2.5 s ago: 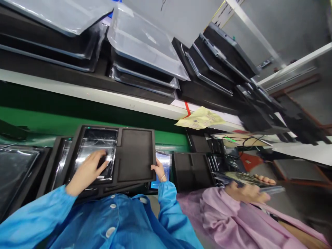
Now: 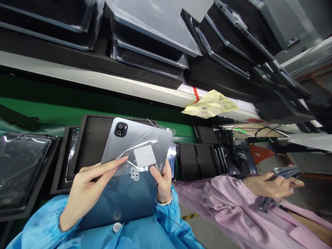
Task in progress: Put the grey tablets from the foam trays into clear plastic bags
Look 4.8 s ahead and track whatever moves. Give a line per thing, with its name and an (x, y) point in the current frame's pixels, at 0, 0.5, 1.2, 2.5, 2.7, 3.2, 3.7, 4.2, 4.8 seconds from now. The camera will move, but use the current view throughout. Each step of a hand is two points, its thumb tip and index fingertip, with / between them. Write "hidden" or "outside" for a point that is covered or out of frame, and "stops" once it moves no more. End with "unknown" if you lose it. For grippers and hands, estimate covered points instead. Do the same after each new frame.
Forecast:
grey tablet: (130, 173) (131, 173) (147, 153) (154, 149) (154, 149) (155, 150) (153, 150) (145, 147) (143, 179)
clear plastic bag with white label: (144, 154) (146, 156) (160, 145) (167, 151) (167, 151) (168, 151) (165, 150) (159, 143) (159, 159)
left hand: (118, 166)/(124, 158) (120, 168)/(126, 161) (127, 159)/(135, 151) (129, 166)/(138, 159) stops
right hand: (150, 166)/(152, 150) (152, 166)/(158, 151) (166, 158)/(169, 142) (170, 164)/(178, 142) (170, 164)/(177, 141) (170, 164)/(177, 143) (170, 164)/(177, 143) (163, 155)/(169, 134) (170, 168)/(178, 148)

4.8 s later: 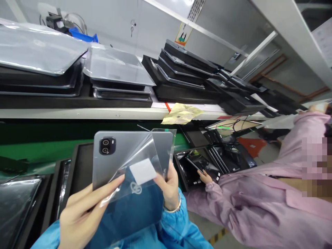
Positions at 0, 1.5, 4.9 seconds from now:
grey tablet: (130, 185) (128, 189) (89, 213)
clear plastic bag with white label: (141, 166) (133, 188) (97, 213)
left hand: (110, 192)/(119, 179) (88, 157)/(75, 143) (45, 226)/(38, 217)
right hand: (152, 172)/(156, 154) (145, 195)/(145, 186) (139, 214)/(131, 204)

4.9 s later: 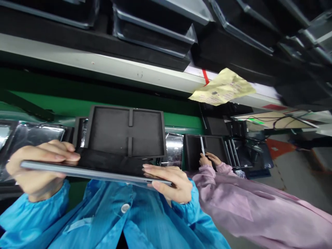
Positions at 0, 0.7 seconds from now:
grey tablet: (101, 171) (110, 150)
clear plastic bag with white label: (109, 173) (118, 157)
left hand: (60, 172)/(55, 161) (119, 174)/(108, 161)
right hand: (151, 185)/(143, 173) (139, 158)/(126, 153)

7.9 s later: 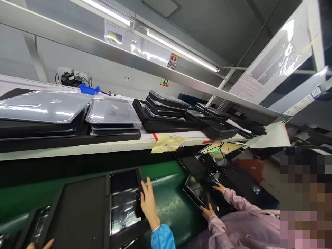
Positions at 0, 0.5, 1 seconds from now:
grey tablet: (126, 201) (153, 206) (175, 206)
black foam tray: (96, 211) (132, 211) (159, 213)
clear plastic bag with white label: (126, 201) (153, 206) (175, 206)
right hand: (141, 196)/(142, 183) (162, 203)/(164, 206) (154, 196)/(155, 196)

